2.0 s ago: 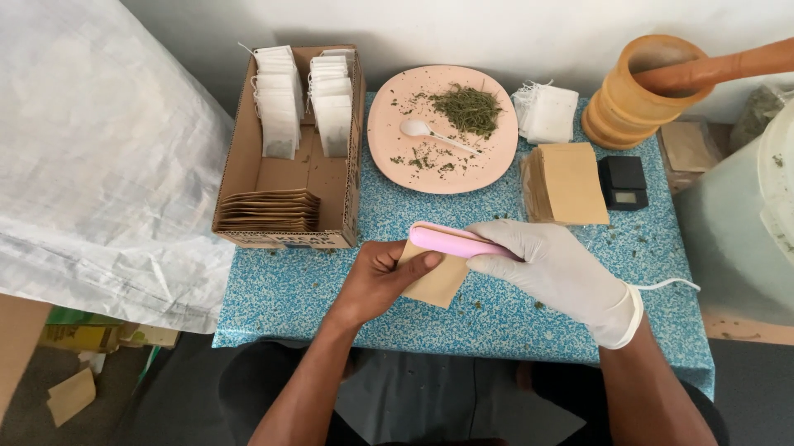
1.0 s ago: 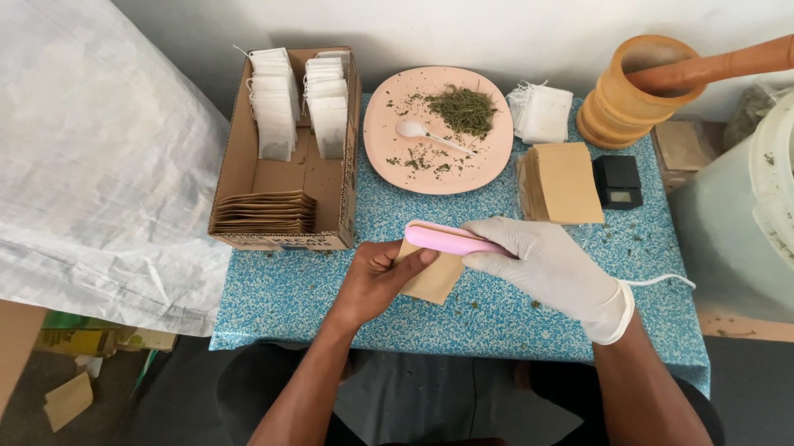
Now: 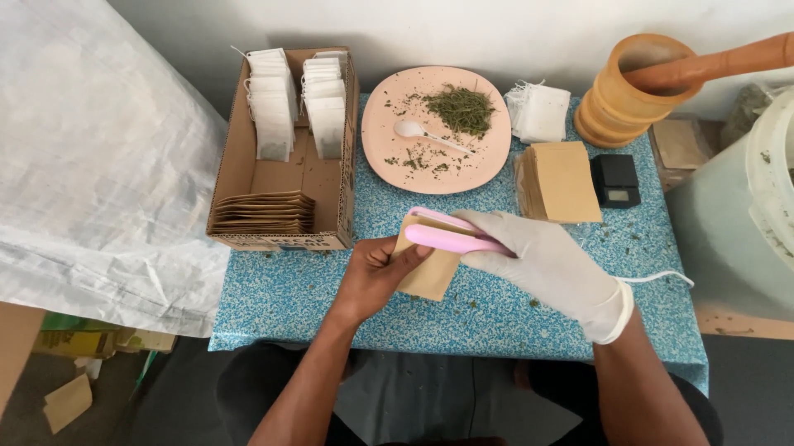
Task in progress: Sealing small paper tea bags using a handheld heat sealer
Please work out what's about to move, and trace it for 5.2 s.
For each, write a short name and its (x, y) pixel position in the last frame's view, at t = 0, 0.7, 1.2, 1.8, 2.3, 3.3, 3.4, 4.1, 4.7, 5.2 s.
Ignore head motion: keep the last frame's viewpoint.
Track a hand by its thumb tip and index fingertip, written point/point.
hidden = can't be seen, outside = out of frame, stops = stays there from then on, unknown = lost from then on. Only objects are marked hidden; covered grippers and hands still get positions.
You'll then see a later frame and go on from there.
pink handheld heat sealer: (457, 234) (478, 230) (467, 248) (469, 257) stops
brown paper envelope: (428, 265) (383, 223) (384, 222) (387, 221) (390, 214) (449, 239) (449, 239) (277, 142) (280, 176) (280, 182)
left hand: (423, 248)/(431, 259) (374, 213)/(384, 231) (378, 212)/(388, 229) (375, 209)/(391, 214) (377, 210)/(395, 208) (442, 235)/(451, 220) (438, 236)/(451, 225) (267, 135)/(275, 130) (279, 177)/(276, 173) (283, 180)/(290, 177)
right hand: (462, 252)/(454, 213) (469, 254)/(474, 214) (460, 271)/(465, 231) (461, 224)/(461, 210) (444, 229)/(440, 226) (470, 227)/(467, 230) (471, 227)/(463, 229) (494, 209)/(485, 202) (485, 208)/(478, 202) (483, 215)/(477, 211)

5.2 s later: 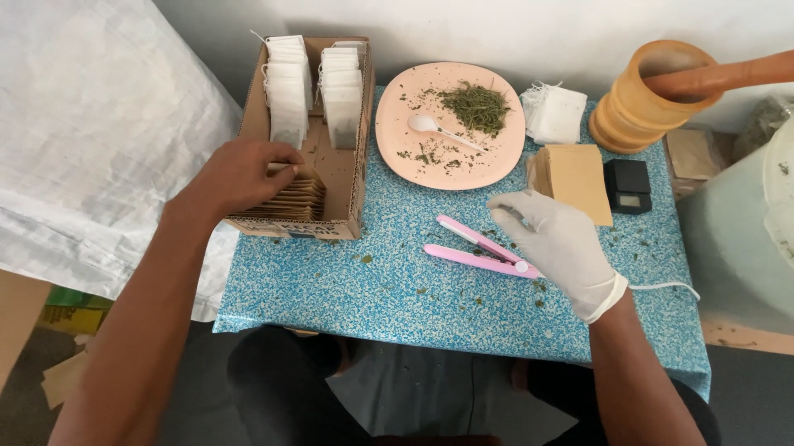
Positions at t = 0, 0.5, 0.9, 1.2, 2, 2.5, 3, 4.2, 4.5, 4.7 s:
brown paper envelope: (293, 170) (304, 178) (309, 175) (277, 177) hidden hidden hidden hidden hidden hidden
white filled tea bag: (288, 115) (288, 115) (288, 115) (288, 115) (293, 107) (302, 110) (475, 171) (491, 200) (479, 219) (475, 230)
left hand: (297, 167)/(304, 165) (313, 161)/(310, 184) (311, 157)/(295, 192) (276, 102)/(266, 117) (291, 138)/(281, 126) (278, 105)/(274, 106) (427, 207)/(437, 198) (456, 224)/(446, 211) (442, 225)/(428, 191) (446, 236)/(432, 215)
right hand: (496, 213)/(490, 208) (490, 216)/(486, 210) (487, 217)/(480, 211) (488, 218)/(482, 212) (488, 216)/(482, 209) (499, 208)/(486, 203) (482, 207)/(480, 185) (498, 195)/(490, 194) (485, 203)/(478, 202) (481, 209)/(477, 210)

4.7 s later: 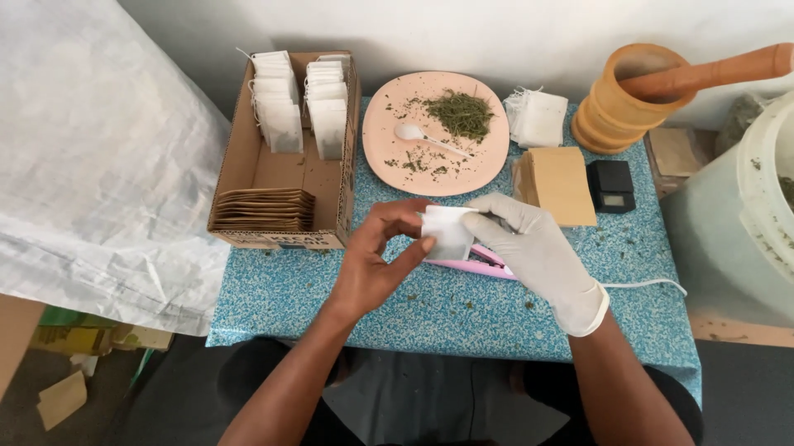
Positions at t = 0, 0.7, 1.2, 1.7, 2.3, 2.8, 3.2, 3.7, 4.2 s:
pink handheld heat sealer: (475, 261) (463, 254) (471, 242) (484, 243) (461, 245) (460, 245) stops
white filled tea bag: (448, 233) (415, 224) (404, 220) (422, 233) (441, 241) stops
left hand: (430, 241)/(414, 220) (403, 230)/(412, 204) (391, 222)/(392, 186) (410, 240)/(382, 178) (421, 250)/(402, 195) (425, 253)/(406, 194) (426, 253)/(406, 196) (434, 266)/(413, 190) (427, 263)/(433, 232)
right hand: (464, 213)/(460, 214) (447, 273)/(468, 232) (461, 265)/(470, 234) (495, 264)/(482, 227) (473, 264)/(462, 230) (473, 265)/(459, 236) (474, 263)/(461, 230) (472, 265)/(462, 228) (466, 267)/(456, 247)

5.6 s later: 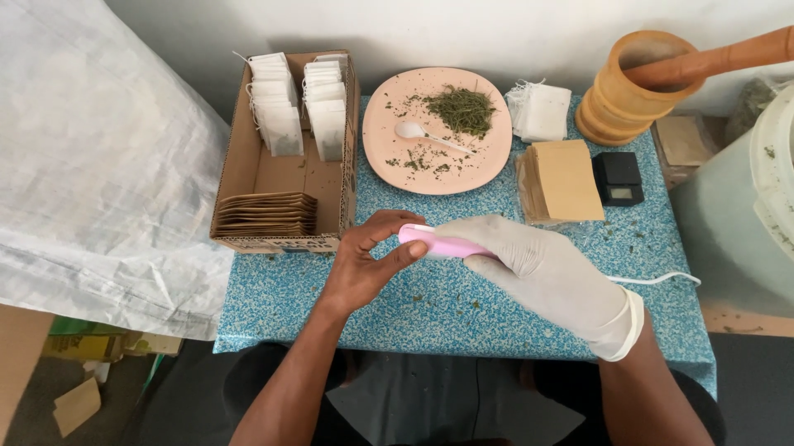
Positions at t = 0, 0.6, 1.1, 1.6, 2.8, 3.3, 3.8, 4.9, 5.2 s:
right hand: (475, 262)/(434, 230) (471, 259)/(428, 228) (470, 258)/(432, 225) (470, 260)/(438, 224) (475, 263)/(451, 238) (478, 260)/(449, 230) (477, 260)/(448, 228) (462, 265)/(424, 230) (459, 274)/(422, 231)

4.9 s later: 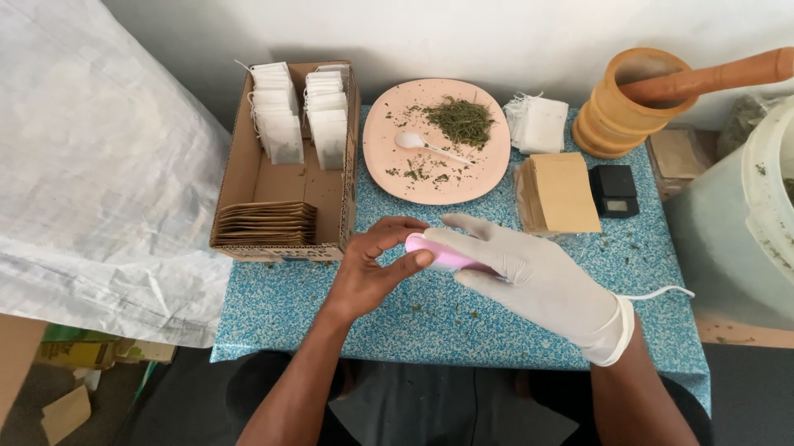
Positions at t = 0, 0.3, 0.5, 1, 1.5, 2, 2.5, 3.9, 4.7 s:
white filled tea bag: hidden hidden hidden (436, 259) (433, 259) (433, 258) (435, 239) (438, 245) (431, 241)
right hand: (462, 273)/(425, 238) (459, 281)/(423, 239) (462, 278)/(423, 241) (481, 271)/(464, 243) (482, 273)/(456, 242) (479, 273)/(452, 244) (482, 271)/(460, 215) (474, 281)/(453, 222) (461, 270)/(423, 239)

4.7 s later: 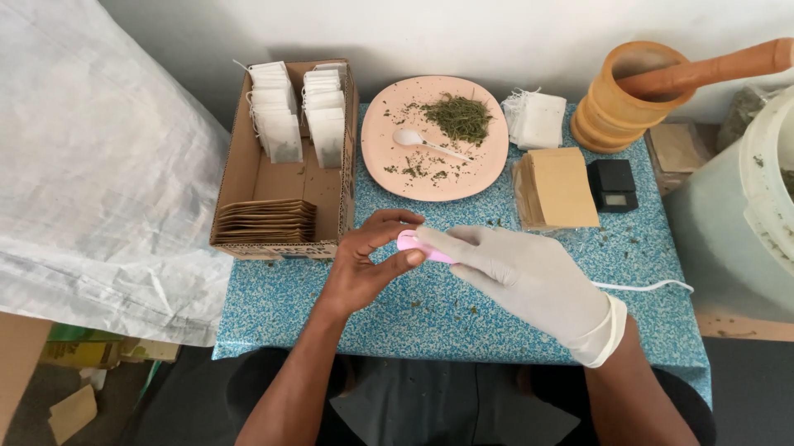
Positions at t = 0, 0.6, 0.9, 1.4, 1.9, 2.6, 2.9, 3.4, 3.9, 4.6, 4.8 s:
pink handheld heat sealer: (440, 251) (443, 247) (442, 247) (451, 251) (453, 241) stops
white filled tea bag: (429, 237) (423, 234) (422, 232) (437, 241) (439, 233) (433, 256) stops
left hand: (421, 256)/(427, 237) (412, 249)/(420, 227) (412, 248)/(419, 225) (423, 257)/(430, 233) (434, 263)/(436, 230) (428, 248)/(431, 255) (430, 248)/(429, 262) (425, 251)/(426, 256) (425, 246)/(427, 252) (430, 243)/(434, 239) (431, 243)/(434, 243)
right hand: (459, 265)/(421, 234) (474, 260)/(436, 234) (471, 262)/(439, 235) (453, 270)/(446, 229) (454, 245)/(444, 221) (454, 242)/(449, 216) (454, 241)/(451, 217) (450, 239)/(448, 217) (449, 240)/(449, 216) (446, 251)/(444, 223) (446, 251)/(443, 224)

